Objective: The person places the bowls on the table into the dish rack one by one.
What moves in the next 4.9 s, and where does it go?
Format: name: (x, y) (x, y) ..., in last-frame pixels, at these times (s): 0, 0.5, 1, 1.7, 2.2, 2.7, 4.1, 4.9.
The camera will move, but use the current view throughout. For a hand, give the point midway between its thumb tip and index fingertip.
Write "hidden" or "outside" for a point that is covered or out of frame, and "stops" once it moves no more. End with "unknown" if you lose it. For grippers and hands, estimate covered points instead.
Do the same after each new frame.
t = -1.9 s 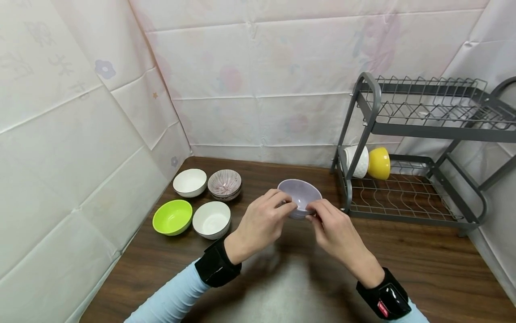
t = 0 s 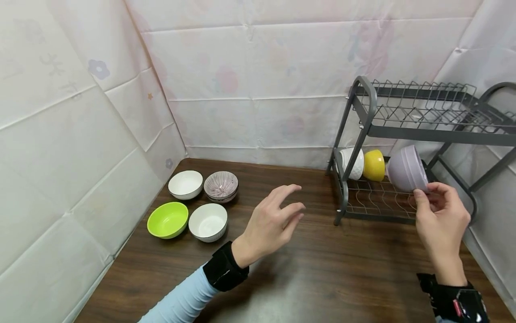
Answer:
lavender bowl: (406, 170) (404, 164) (402, 157) (400, 164) stops
left hand: (296, 212) (294, 213) (292, 213) (289, 213) (289, 214) (290, 215) (286, 207) (283, 206)
right hand: (419, 189) (412, 174) (406, 161) (406, 163) unknown

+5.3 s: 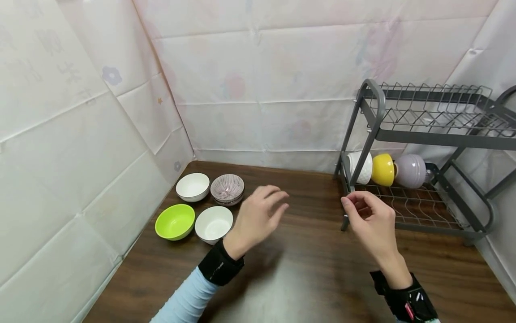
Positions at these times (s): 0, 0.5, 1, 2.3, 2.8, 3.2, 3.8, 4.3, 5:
left hand: (279, 200) (234, 184) (223, 191) (218, 191) (217, 192) (224, 194) (221, 200) (217, 198) (217, 193)
right hand: (340, 202) (336, 202) (333, 204) (331, 206) (329, 207) stops

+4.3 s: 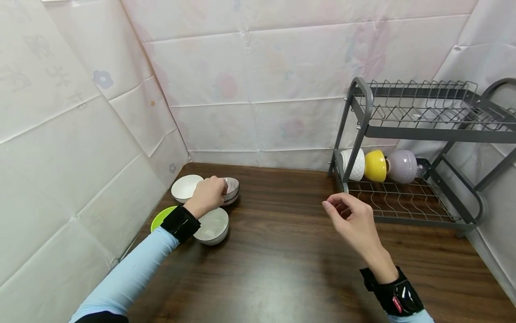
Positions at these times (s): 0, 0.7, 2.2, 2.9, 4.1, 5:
striped bowl: (227, 188) (228, 187) (272, 189) (293, 199) (307, 200) (378, 182)
left hand: (212, 199) (212, 194) (254, 199) (275, 212) (291, 208) (290, 210)
right hand: (320, 205) (319, 205) (302, 207) (299, 215) (314, 212) (394, 201)

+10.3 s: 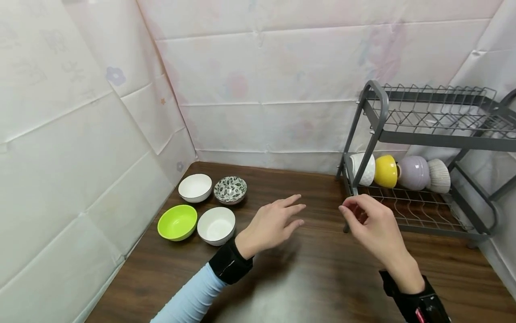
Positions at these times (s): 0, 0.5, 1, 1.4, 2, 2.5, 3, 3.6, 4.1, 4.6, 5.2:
white ribbed bowl: (216, 226) (216, 226) (216, 226) (216, 226) (216, 226) (217, 223) (218, 223) (230, 220) (247, 214) (271, 213) (297, 214)
left hand: (299, 215) (299, 215) (276, 211) (247, 221) (231, 233) (222, 236) (218, 238) (221, 230) (237, 225) (261, 225) (285, 227)
right hand: (338, 210) (331, 214) (323, 218) (320, 219) (320, 221) (319, 222) (320, 221) (321, 222) (320, 221) (316, 222) (310, 225)

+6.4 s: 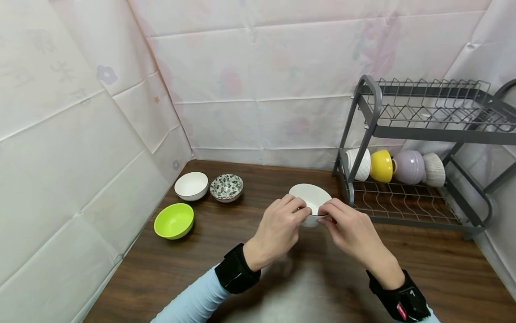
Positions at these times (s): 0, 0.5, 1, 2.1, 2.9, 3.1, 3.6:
white ribbed bowl: (310, 203) (343, 190) (398, 179) (370, 187) (367, 190) stops
left hand: (299, 214) (311, 201) (326, 212) (320, 213) stops
right hand: (314, 219) (356, 204) (408, 194) (376, 184) (371, 188) stops

